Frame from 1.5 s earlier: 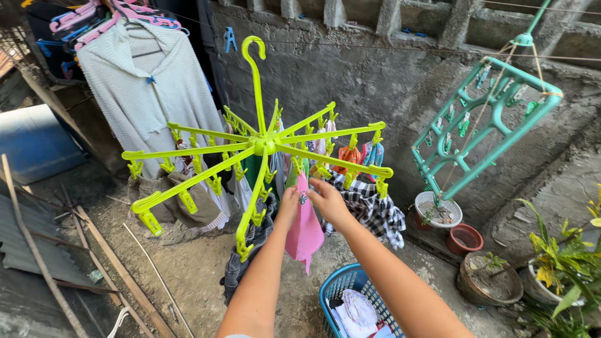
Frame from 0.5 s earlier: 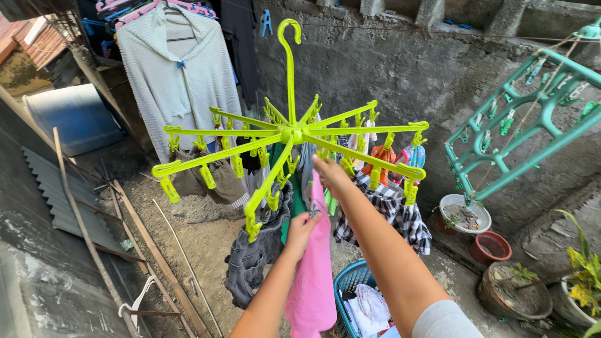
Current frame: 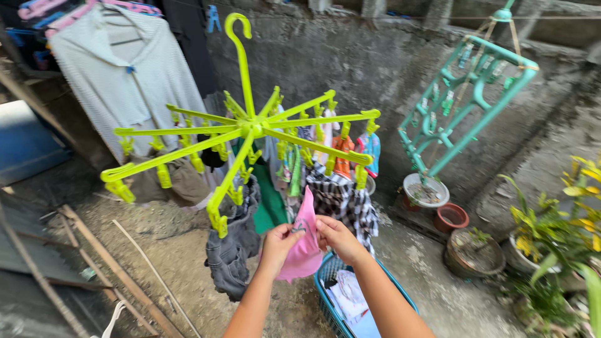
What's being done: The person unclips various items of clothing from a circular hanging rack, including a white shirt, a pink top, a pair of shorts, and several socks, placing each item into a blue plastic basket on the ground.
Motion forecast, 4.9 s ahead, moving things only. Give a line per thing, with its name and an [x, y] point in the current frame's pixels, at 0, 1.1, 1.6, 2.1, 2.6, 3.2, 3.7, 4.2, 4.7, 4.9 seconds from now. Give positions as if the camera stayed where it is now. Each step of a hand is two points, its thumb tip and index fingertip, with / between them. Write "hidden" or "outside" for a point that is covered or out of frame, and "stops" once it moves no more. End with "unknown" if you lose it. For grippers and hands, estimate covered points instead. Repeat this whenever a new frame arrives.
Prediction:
pink cloth: [302, 244] [391, 303] [378, 292] [389, 269] [426, 269] [462, 289] [435, 279] [419, 293] [417, 327] [404, 300]
left hand: [302, 230]/[301, 227] [384, 260]/[385, 259] [412, 231]/[415, 229] [380, 175]/[381, 172] [371, 178]/[372, 176] [396, 210]/[399, 209] [409, 190]/[399, 190] [456, 248]/[475, 249] [470, 279]/[494, 287] [457, 245]/[481, 247]
right hand: [316, 222]/[307, 224] [401, 271]/[407, 273] [414, 315]/[410, 298] outside/[461, 334] outside outside outside outside [425, 313]/[423, 306] [407, 316]/[404, 311]

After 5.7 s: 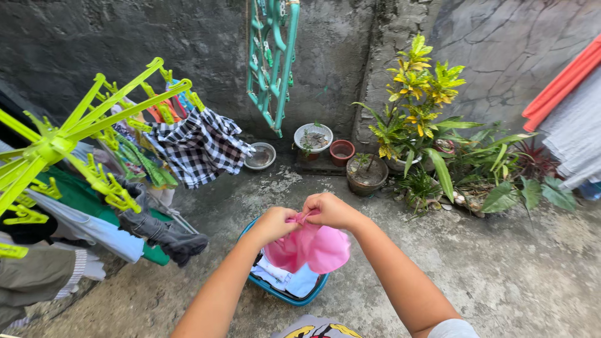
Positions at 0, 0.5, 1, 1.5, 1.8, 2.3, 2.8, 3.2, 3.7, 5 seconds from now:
pink cloth: [308, 246] [290, 239] [282, 212] [301, 198] [297, 196] [303, 203] [310, 206] [315, 210] [324, 209] [329, 252]
left hand: [301, 230]/[302, 223] [290, 198]/[287, 199] [243, 187]/[240, 183] [155, 198]/[152, 195] [156, 201]/[152, 200] [163, 211]/[161, 212] [163, 214]/[167, 213] [173, 223]/[178, 220] [194, 230]/[194, 224] [258, 234]/[258, 235]
right hand: [309, 221]/[306, 218] [329, 244]/[329, 242] [370, 189]/[369, 188] [422, 165]/[422, 163] [418, 167]/[416, 163] [429, 165]/[432, 166] [436, 168]/[435, 165] [447, 163]/[447, 160] [443, 159]/[443, 158] [389, 202]/[390, 200]

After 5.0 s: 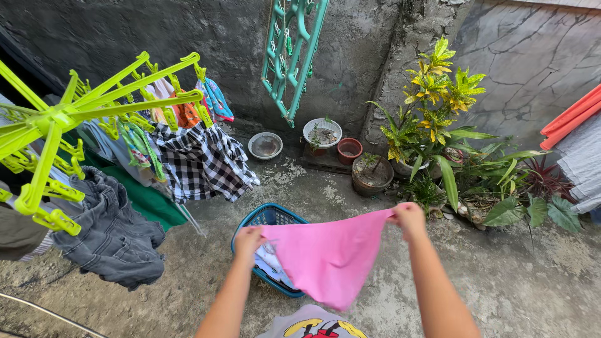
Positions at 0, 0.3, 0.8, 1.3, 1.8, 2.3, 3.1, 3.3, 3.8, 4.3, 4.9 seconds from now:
pink cloth: [329, 252] [316, 244] [300, 274] [305, 259] [318, 210] [326, 215] [336, 200] [339, 205] [352, 238] [331, 204] [335, 206]
left hand: [260, 226]/[259, 227] [309, 232]/[307, 231] [308, 228]/[308, 225] [315, 216]/[316, 210] [317, 218]/[299, 202] [301, 254]/[280, 234] [266, 225]/[266, 220] [267, 236]/[262, 228] [320, 295]/[321, 292] [248, 234]/[249, 225] [250, 236]/[246, 231]
right hand: [395, 209]/[396, 207] [335, 234]/[332, 228] [316, 235]/[316, 233] [317, 215]/[320, 211] [328, 176]/[328, 177] [337, 161]/[338, 164] [418, 153]/[413, 153] [419, 160]/[415, 161] [388, 166]/[384, 166] [406, 156]/[402, 157] [416, 152]/[411, 153]

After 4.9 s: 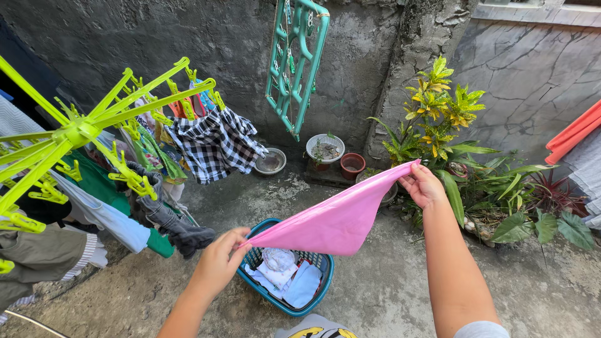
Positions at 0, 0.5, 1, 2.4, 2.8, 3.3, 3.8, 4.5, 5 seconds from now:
pink cloth: [333, 218] [326, 224] [324, 219] [306, 258] [297, 246] [295, 234] [298, 236] [306, 253] [318, 236]
left hand: [248, 247]/[244, 241] [235, 248]/[229, 245] [256, 271]/[259, 266] [303, 237]/[305, 207] [292, 218]/[299, 204] [270, 231]/[278, 217] [277, 237]/[277, 213] [314, 231]/[309, 220] [306, 245]/[308, 240]
right hand: [415, 164]/[411, 165] [405, 170]/[400, 170] [387, 163]/[385, 165] [353, 169]/[346, 174] [331, 233]/[306, 248] [348, 217]/[352, 213] [348, 216]/[343, 208] [325, 240]/[313, 218] [322, 216]/[322, 216]

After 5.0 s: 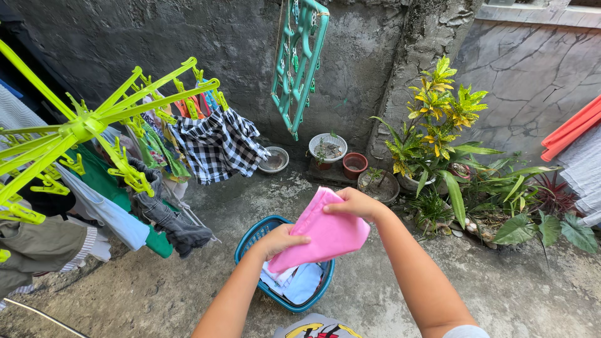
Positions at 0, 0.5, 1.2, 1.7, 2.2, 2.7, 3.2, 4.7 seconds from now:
pink cloth: [321, 233] [306, 241] [306, 226] [309, 230] [296, 220] [302, 247] [296, 258] [267, 267]
lime green circular clip hanger: [86, 126] [86, 126] [86, 126] [86, 126] [86, 126] [86, 126] [86, 126] [74, 122]
left hand: [309, 241]/[310, 237] [299, 226]/[307, 217] [290, 234]/[299, 210] [295, 231]/[304, 215] [289, 222]/[299, 223] [294, 252]/[294, 248] [260, 270]/[259, 263] [81, 252]/[52, 237]
right hand: [326, 212]/[325, 213] [342, 214]/[330, 223] [349, 215]/[342, 213] [333, 204]/[326, 196] [293, 265]/[287, 237] [311, 258]/[314, 241] [302, 263]/[303, 251] [235, 125]/[237, 117]

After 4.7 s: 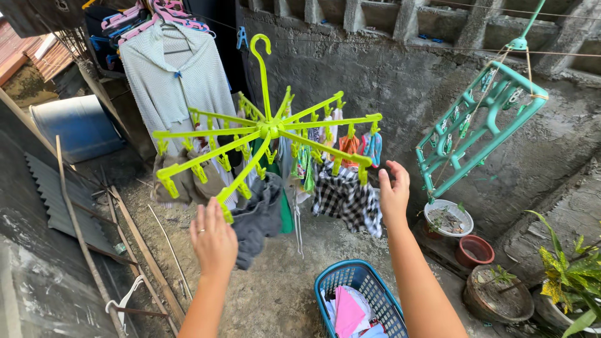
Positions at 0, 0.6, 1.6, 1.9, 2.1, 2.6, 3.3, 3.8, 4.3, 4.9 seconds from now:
lime green circular clip hanger: [269, 128] [275, 128] [248, 133] [246, 136] [253, 137] [259, 136] stops
blue underwear with red trim: [372, 148] [372, 148] [284, 274] [281, 282] [287, 274] [293, 254] [358, 267] [357, 318] stops
orange patterned underwear: [348, 150] [348, 150] [348, 150] [348, 150] [348, 150] [348, 150] [348, 150] [348, 150] [312, 209] [304, 214]
left hand: [228, 225]/[219, 204] [186, 182]/[169, 167] [281, 248]/[273, 231] [290, 253]/[279, 236] [291, 249]/[286, 232] [286, 236]/[293, 225] [279, 223]/[292, 212] [281, 224]/[294, 217] [302, 224]/[301, 206] [311, 220]/[313, 213]
right hand: [382, 172]/[386, 165] [367, 187]/[385, 172] [276, 237]/[280, 225] [278, 224]/[285, 221] [290, 214]/[294, 222] [318, 204]/[313, 200] [365, 257]/[366, 259] [357, 247]/[366, 238] [323, 190]/[323, 186] [331, 177]/[321, 179]

